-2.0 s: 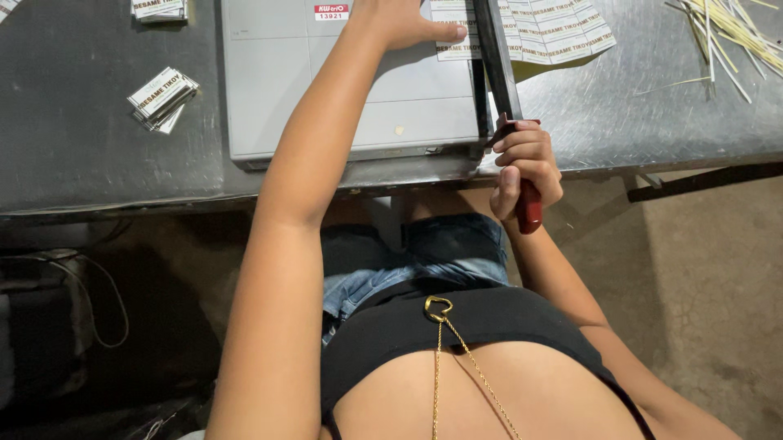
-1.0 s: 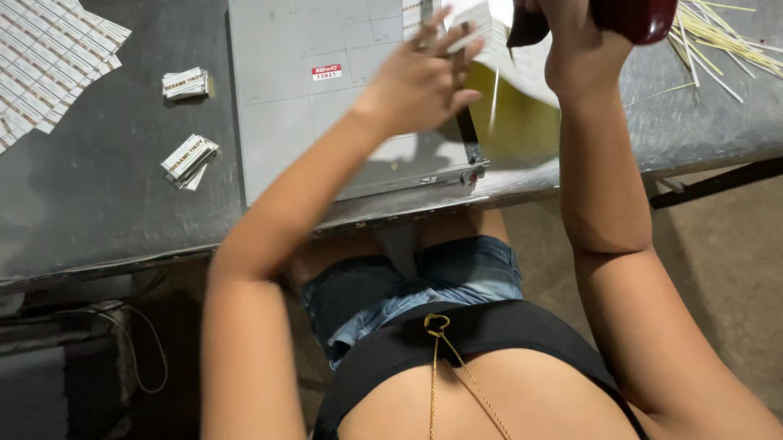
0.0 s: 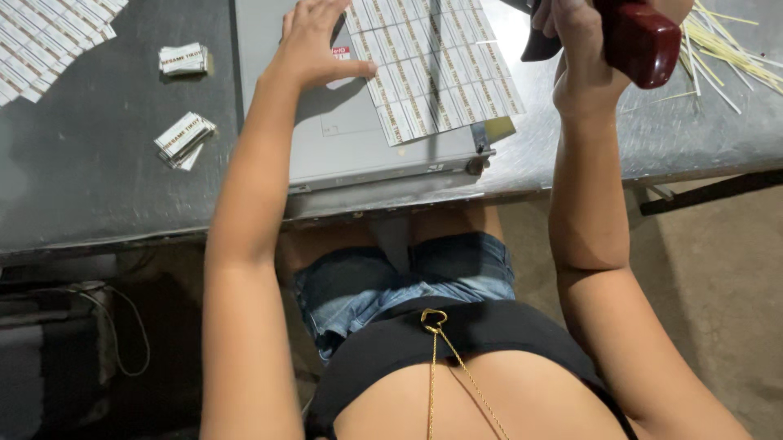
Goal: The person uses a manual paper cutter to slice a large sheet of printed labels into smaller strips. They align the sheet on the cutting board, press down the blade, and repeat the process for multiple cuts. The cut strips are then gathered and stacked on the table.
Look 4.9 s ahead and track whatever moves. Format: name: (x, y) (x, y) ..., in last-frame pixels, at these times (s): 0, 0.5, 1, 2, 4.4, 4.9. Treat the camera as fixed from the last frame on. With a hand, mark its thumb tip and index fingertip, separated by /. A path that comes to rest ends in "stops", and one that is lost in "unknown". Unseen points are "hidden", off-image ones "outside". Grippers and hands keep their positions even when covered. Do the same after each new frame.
paper cutter blade arm with red handle: (624, 31) (634, 31) (635, 37) (577, 90) (502, 169) (502, 169)
printed label sheet: (431, 61) (426, 61) (420, 61) (414, 62) (401, 66) (403, 55)
right hand: outside/(560, 12) outside/(555, 10) outside (550, 56)/(546, 77) (533, 154)/(534, 121) (475, 91)/(472, 60)

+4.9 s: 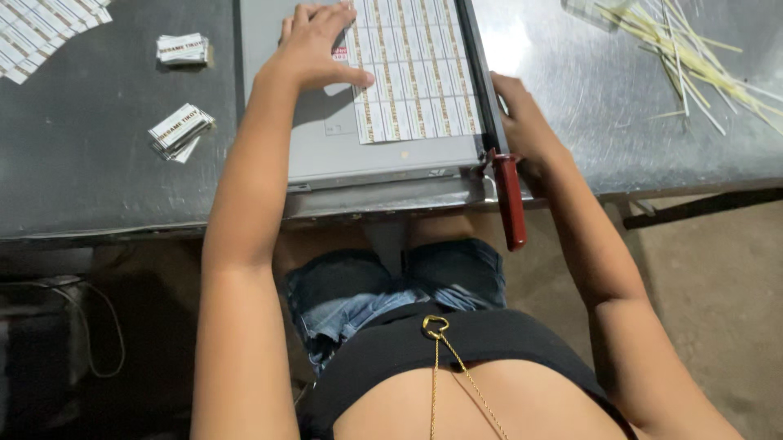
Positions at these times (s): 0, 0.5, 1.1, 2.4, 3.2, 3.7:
paper cutter blade arm with red handle: (507, 178) (507, 178) (507, 178) (517, 155) (596, 46) (574, 79)
printed label sheet: (414, 64) (415, 65) (408, 51) (409, 61) (420, 65) (429, 63)
left hand: (363, 90)/(350, 16) (364, 89)/(351, 14) (361, 86)/(345, 11) (364, 87)/(348, 14) (375, 94)/(361, 22) (386, 89)/(367, 16)
right hand: (482, 103)/(481, 73) (461, 45)/(469, 7) (530, 83)/(530, 48) (518, 183)/(507, 182) (635, 18)/(611, 54) (590, 59)/(577, 88)

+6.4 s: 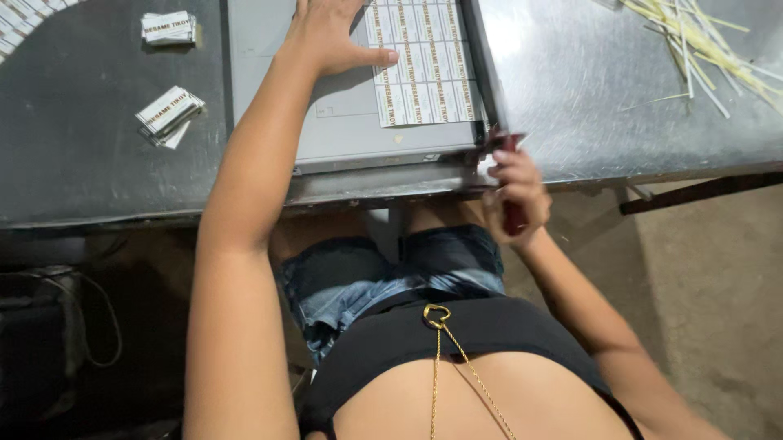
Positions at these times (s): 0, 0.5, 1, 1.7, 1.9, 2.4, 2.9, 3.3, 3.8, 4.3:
paper cutter blade arm with red handle: (508, 159) (510, 173) (510, 173) (510, 173) (510, 173) (523, 143) (565, 97) (621, 34) (593, 71) (589, 85)
printed label sheet: hidden (426, 47) (427, 49) (423, 34) (419, 36) (423, 24) (430, 36) (443, 36) (446, 41) (448, 40)
right hand: (498, 187)/(506, 187) (488, 95)/(500, 36) (479, 54)/(482, 8) outside (512, 46)/outside (519, 166)/(523, 164) unknown

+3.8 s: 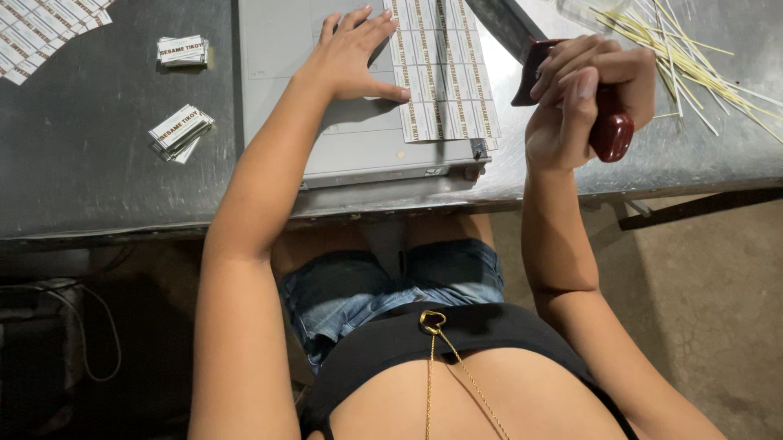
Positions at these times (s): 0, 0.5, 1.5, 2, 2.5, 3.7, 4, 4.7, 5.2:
paper cutter blade arm with red handle: (569, 92) (566, 104) (560, 116) (560, 114) (503, 180) (503, 180) (503, 180) (583, 64) (586, 57)
printed label sheet: (440, 64) (443, 63) (447, 78) (448, 76) (436, 79) (430, 71) (431, 64) stops
right hand: (588, 72)/(581, 82) (578, 90)/(574, 103) (572, 101)/(565, 111) (567, 107)/(564, 110) (546, 175)/(562, 140) (457, 37)/(459, 6) (513, 43)/outside (606, 61)/(599, 59) (632, 25)/(604, 38)

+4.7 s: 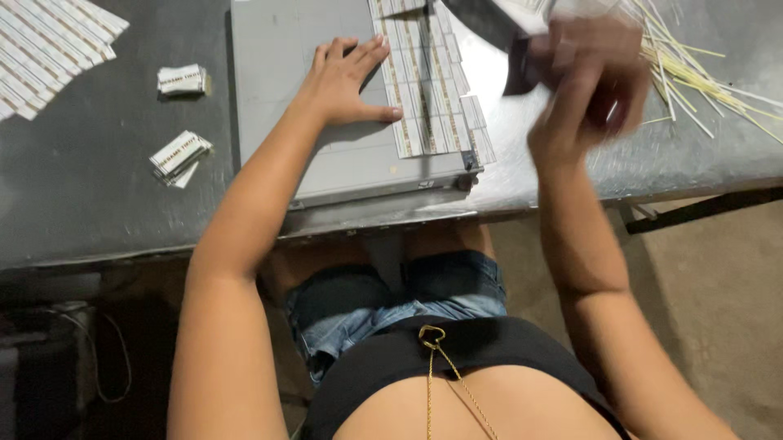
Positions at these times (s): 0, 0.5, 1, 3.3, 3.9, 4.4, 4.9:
paper cutter blade arm with red handle: (563, 71) (561, 65) (556, 77) (537, 104) (494, 171) (494, 186) (494, 186)
printed label sheet: (421, 73) (426, 73) (434, 73) hidden hidden (436, 79) (436, 83)
left hand: (396, 122)/(383, 47) (404, 121)/(389, 49) (417, 114)/(398, 40) unknown
right hand: (586, 66)/(578, 65) (600, 34)/(577, 47) (597, 61)/(575, 70) (563, 107)/(554, 110) (492, 213)/(502, 194) (476, 118)/(473, 72) (470, 60)/(460, 34)

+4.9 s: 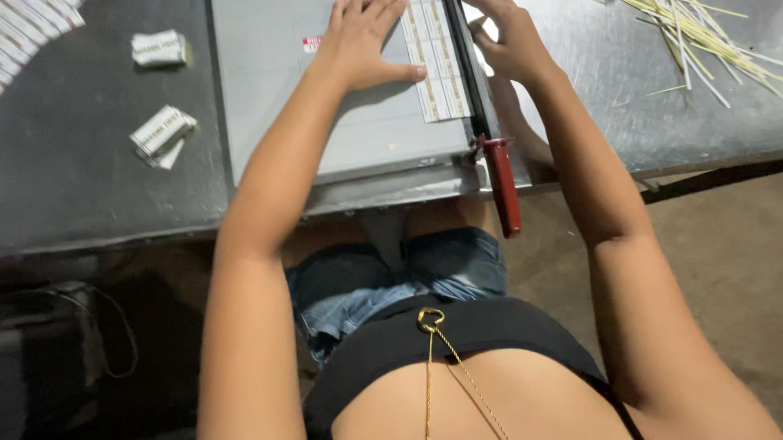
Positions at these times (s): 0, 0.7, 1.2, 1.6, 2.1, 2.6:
paper cutter blade arm with red handle: (498, 166) (498, 166) (498, 166) (498, 166) (561, 38) (568, 30)
right hand: (474, 29)/outside (447, 34)/outside outside (501, 180)/(504, 133) (548, 61)/(596, 24) outside/(589, 1)

